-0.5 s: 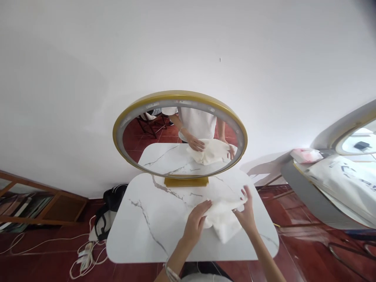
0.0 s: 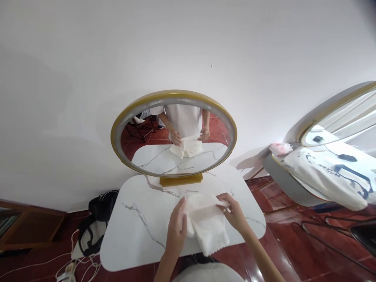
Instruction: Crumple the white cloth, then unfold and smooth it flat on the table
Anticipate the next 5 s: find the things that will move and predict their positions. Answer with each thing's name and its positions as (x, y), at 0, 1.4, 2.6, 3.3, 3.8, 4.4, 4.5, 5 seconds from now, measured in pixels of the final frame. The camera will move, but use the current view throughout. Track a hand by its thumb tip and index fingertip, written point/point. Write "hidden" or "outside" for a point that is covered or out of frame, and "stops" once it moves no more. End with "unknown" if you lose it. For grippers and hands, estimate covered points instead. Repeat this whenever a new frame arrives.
white cloth: (206, 221) (208, 227) (220, 227) (235, 190) (242, 183) (240, 215) (233, 210) (224, 210)
left hand: (186, 215)/(186, 199) (215, 211)/(222, 212) (214, 224)/(210, 224) (196, 187)/(192, 193) (195, 188)/(199, 187) (203, 184)/(207, 183) (203, 189)/(205, 182) (210, 187)/(203, 177)
right hand: (221, 206)/(219, 203) (222, 215)/(220, 215) (230, 204)/(231, 207) (271, 168)/(273, 169) (294, 180)/(302, 181) (260, 172)/(262, 171) (248, 175)/(247, 172) (220, 190)/(219, 180)

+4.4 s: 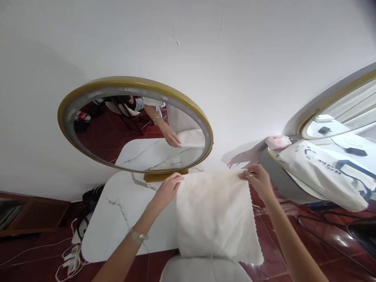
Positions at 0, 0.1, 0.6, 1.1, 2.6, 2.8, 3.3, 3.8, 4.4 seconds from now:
white cloth: (215, 216) (212, 209) (207, 207) (205, 191) (214, 204) (211, 187) (213, 199) (208, 204) (191, 208)
left hand: (179, 183)/(186, 181) (184, 187)/(188, 179) (195, 184)/(190, 173) (194, 168)/(190, 166) (216, 218)/(212, 201) (213, 196)/(209, 183) (213, 211)/(209, 196) (195, 195)/(194, 183) (179, 189)/(173, 177)
right hand: (243, 171)/(246, 169) (232, 173)/(233, 169) (205, 187)/(206, 176) (202, 168)/(204, 161) (226, 205)/(229, 191) (221, 186)/(223, 174) (222, 206)/(224, 191) (217, 212)/(218, 198) (198, 230)/(195, 212)

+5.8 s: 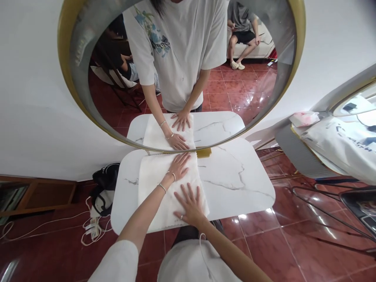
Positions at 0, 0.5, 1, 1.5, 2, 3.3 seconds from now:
white cloth: (170, 191) (186, 188) (153, 195) (155, 192) (151, 179) (152, 209)
left hand: (188, 168)/(191, 156) (209, 169)/(211, 157) (176, 173)/(179, 161) (154, 167)/(150, 158) (146, 158)/(141, 152) (140, 221)/(132, 210)
right hand: (175, 213)/(174, 193) (190, 212)/(191, 192) (160, 220)/(160, 199) (159, 171)/(162, 158) (153, 158)/(155, 151) (151, 235)/(143, 215)

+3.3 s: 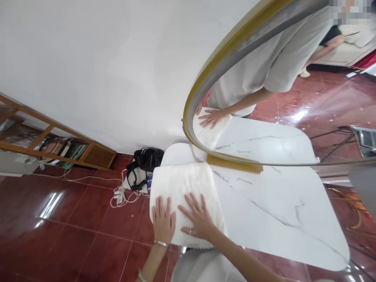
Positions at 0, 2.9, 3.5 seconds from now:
white cloth: (186, 204) outside (358, 79)
left hand: (172, 211)/(170, 199) (365, 247)/outside unknown

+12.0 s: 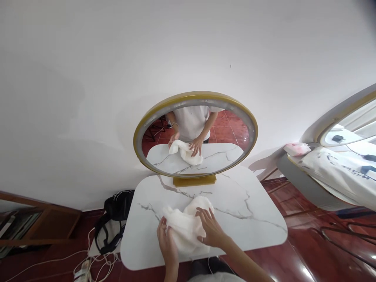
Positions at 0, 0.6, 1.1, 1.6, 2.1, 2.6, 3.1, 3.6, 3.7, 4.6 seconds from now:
white cloth: (188, 227) (187, 228) (186, 228) (209, 212) (263, 191) (283, 187) (301, 219) (248, 212) (247, 212) (235, 193)
left hand: (168, 225)/(170, 227) (165, 222)/(166, 210) (167, 219)/(167, 217) (182, 222)/(176, 233) (219, 198)/(214, 200) (237, 183)/(231, 190) (241, 202)/(245, 208) (227, 196)/(223, 186) (226, 193)/(220, 182) (231, 175)/(228, 168)
right hand: (203, 236)/(196, 218) (198, 212)/(200, 214) (201, 213)/(207, 218) (234, 192)/(232, 190) (302, 172)/(299, 173) (332, 168)/(330, 158) unknown

